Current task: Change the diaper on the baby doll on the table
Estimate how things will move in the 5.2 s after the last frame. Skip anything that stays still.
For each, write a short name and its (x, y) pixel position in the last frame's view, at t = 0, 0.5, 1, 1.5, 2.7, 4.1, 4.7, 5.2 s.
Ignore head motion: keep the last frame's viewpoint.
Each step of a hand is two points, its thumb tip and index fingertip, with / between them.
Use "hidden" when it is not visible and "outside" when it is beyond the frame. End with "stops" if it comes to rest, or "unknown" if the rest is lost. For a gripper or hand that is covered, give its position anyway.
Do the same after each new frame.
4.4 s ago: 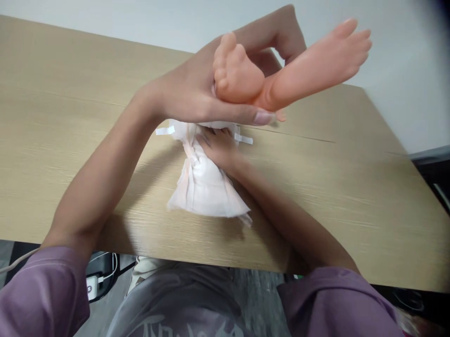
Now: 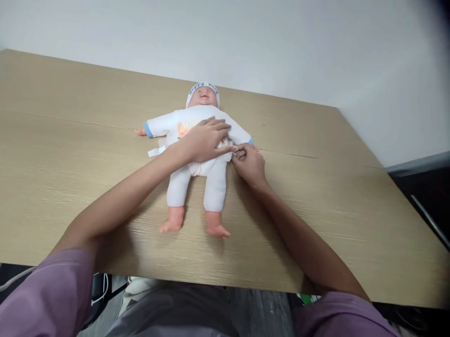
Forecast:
white diaper with orange print: (203, 161) (202, 161) (202, 164) (200, 164) (195, 152) (199, 157) (201, 157) (203, 154)
left hand: (235, 149)/(232, 140) (225, 145)/(233, 133) (230, 157)/(226, 138) (222, 155)/(227, 131) (162, 138)/(155, 144) (186, 127)/(181, 136) (199, 129)/(188, 137) (200, 131)/(186, 137)
right hand: (231, 154)/(235, 154) (228, 155)/(237, 153) (238, 149)/(246, 155) (212, 134)/(222, 142) (205, 141)/(204, 127) unknown

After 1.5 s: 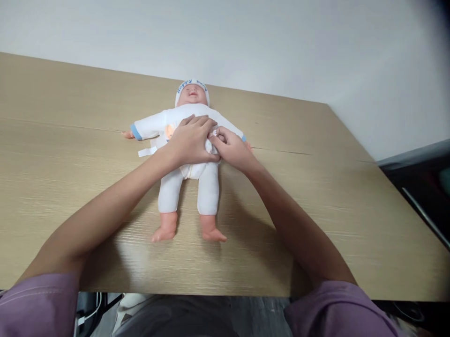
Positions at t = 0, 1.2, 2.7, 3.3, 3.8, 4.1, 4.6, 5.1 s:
white diaper with orange print: (193, 165) (187, 152) (192, 158) stops
left hand: (215, 155)/(219, 129) (152, 140)/(143, 146) (176, 127)/(171, 136) (189, 128)/(178, 138) (191, 130)/(176, 138) (189, 131)/(177, 136) (184, 190)/(178, 189) (185, 175)/(177, 178)
right hand: (204, 134)/(214, 142) (196, 140)/(194, 126) unknown

